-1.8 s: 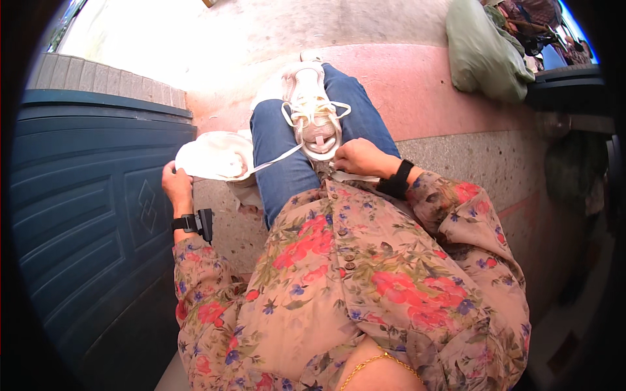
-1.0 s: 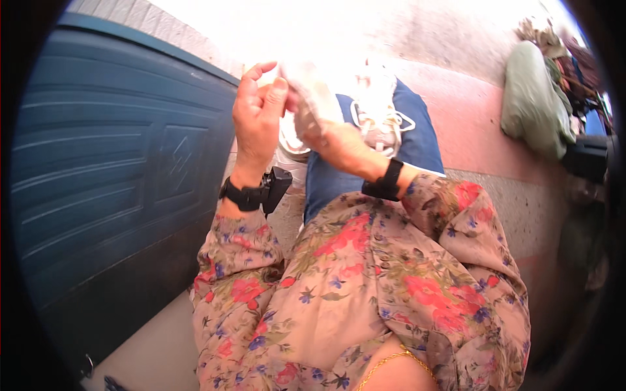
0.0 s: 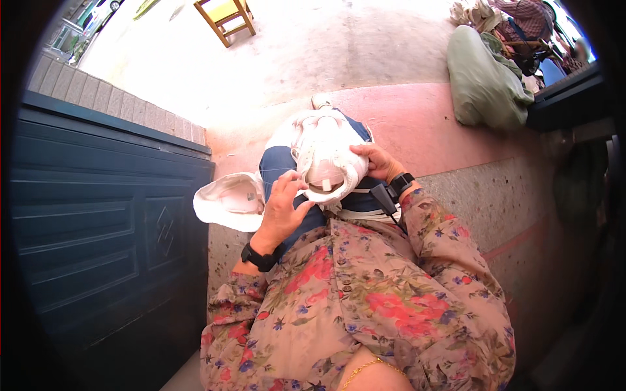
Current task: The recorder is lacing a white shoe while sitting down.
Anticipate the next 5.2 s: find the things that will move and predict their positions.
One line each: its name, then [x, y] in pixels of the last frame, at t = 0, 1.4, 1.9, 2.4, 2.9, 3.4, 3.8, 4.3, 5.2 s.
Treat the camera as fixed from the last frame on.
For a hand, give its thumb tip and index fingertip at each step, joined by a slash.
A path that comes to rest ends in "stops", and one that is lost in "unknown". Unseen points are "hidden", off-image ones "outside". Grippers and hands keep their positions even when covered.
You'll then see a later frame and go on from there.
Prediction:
white sneaker: [325, 161] [310, 163] [314, 167] [315, 166] [314, 165] [313, 169] stops
white shoelace: hidden hidden hidden hidden [347, 164] [321, 153] [314, 152] [311, 152] [308, 148]
left hand: [308, 203]/[307, 182] [320, 206]/[322, 200] [307, 172]/[294, 180] [306, 176]/[297, 176] [307, 152]/[299, 146] [309, 155]/[301, 151] [309, 154]/[302, 151] [309, 153]/[301, 151] [304, 155]/[300, 154]
right hand: [356, 149]/[345, 153] [327, 170]/[338, 168] [335, 173]/[342, 172] [333, 174]/[341, 172] [337, 138]/[333, 124] [322, 148]/[324, 153] [320, 149]/[323, 151] [318, 152]/[320, 151] [315, 148]/[313, 143]

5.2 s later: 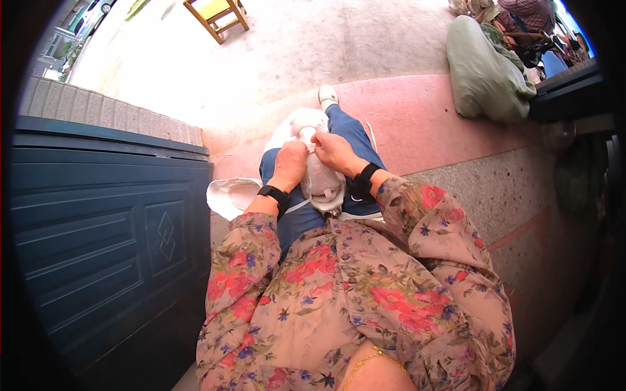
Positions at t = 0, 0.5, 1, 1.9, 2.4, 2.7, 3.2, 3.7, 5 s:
left hand: [307, 153]/[303, 152] [310, 155]/[304, 155] [144, 170]/[146, 168] [282, 154]/[285, 155] [316, 146]/[320, 148] [317, 146]/[321, 148] [314, 154]/[314, 151] [324, 155]/[317, 156] [302, 153]/[302, 155]
right hand: [318, 145]/[315, 140] [317, 149]/[316, 140] [386, 142]/[382, 141] [346, 152]/[341, 151] [330, 146]/[329, 147] [323, 149]/[327, 150] [324, 157]/[332, 149] [330, 155]/[331, 152] [311, 140]/[316, 139]

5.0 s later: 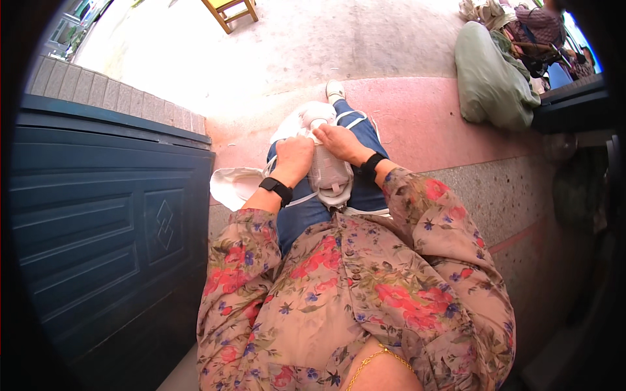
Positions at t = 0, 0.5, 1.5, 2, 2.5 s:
white shoelace: [317, 138] [325, 148] [320, 150] [327, 155] [330, 139]
left hand: [307, 148]/[306, 150] [314, 155]/[308, 154] [311, 158]/[308, 152] [322, 168]/[326, 158] [328, 143]/[329, 143]
right hand: [316, 134]/[321, 134] [328, 142]/[324, 147] [324, 153]/[329, 150] [340, 173]/[347, 172] [340, 138]/[331, 138]

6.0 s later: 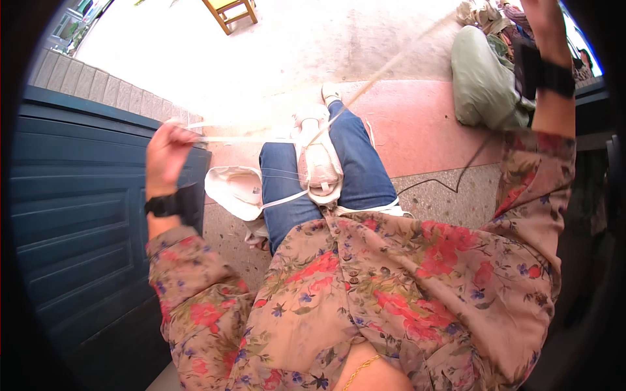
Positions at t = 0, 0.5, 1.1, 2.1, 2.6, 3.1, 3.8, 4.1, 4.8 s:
white shoelace: [313, 140] [316, 147] [314, 147] [316, 147] [315, 149] [324, 143] [343, 134] [375, 137] [309, 151]
left hand: [167, 124]/[170, 136] [211, 159]/[210, 163] [297, 154]/[294, 154] [310, 163]/[300, 161] [302, 162]/[304, 159] [312, 146]/[309, 143] [320, 132]/[316, 129] [312, 130]/[310, 126] [297, 150]/[297, 139]

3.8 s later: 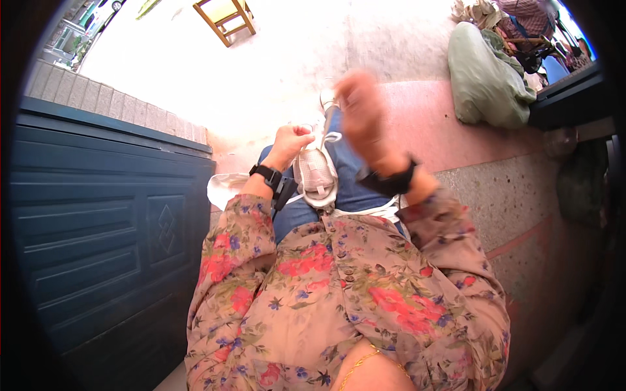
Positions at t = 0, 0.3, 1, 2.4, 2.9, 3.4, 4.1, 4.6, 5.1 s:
white shoelace: [326, 137] [355, 137] [305, 157] [323, 118] [312, 158] [312, 158] [313, 156] [310, 159] [317, 156]
left hand: [313, 138]/[310, 135] [307, 137]/[305, 133] [293, 156]/[294, 146] [266, 121]/[272, 131] [207, 159]/[208, 164] [294, 166]/[294, 166] [297, 164]/[294, 166] [302, 173]/[296, 174] [301, 166]/[299, 165]
right hand: [351, 93]/[345, 93] [572, 46]/[569, 63] [309, 165]/[304, 167] unknown

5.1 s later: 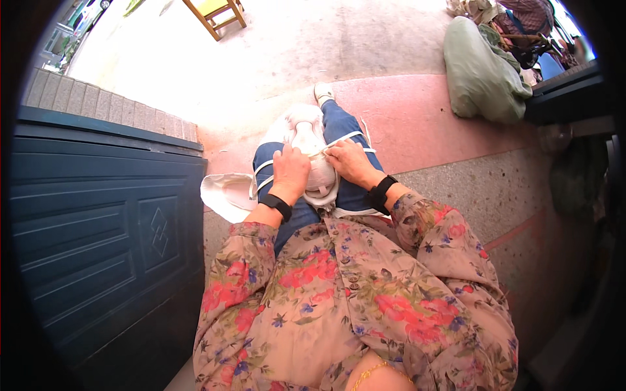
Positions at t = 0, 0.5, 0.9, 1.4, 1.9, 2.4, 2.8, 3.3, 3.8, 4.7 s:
left hand: [301, 164]/[299, 163] [309, 153]/[306, 150] [304, 169]/[303, 171] [311, 166]/[311, 166] [312, 159]/[312, 153] [312, 160]/[310, 146] [311, 167]/[314, 151] [320, 175]/[320, 172] [317, 176]/[317, 170] [306, 163]/[307, 144]
right hand: [331, 158]/[330, 156] [330, 160]/[329, 160] [309, 113]/[312, 118] [327, 159]/[324, 152] [325, 162]/[322, 153] [324, 165]/[320, 153] [332, 162]/[328, 155] [334, 149]/[334, 152] [323, 161]/[324, 161] [320, 163]/[317, 157]

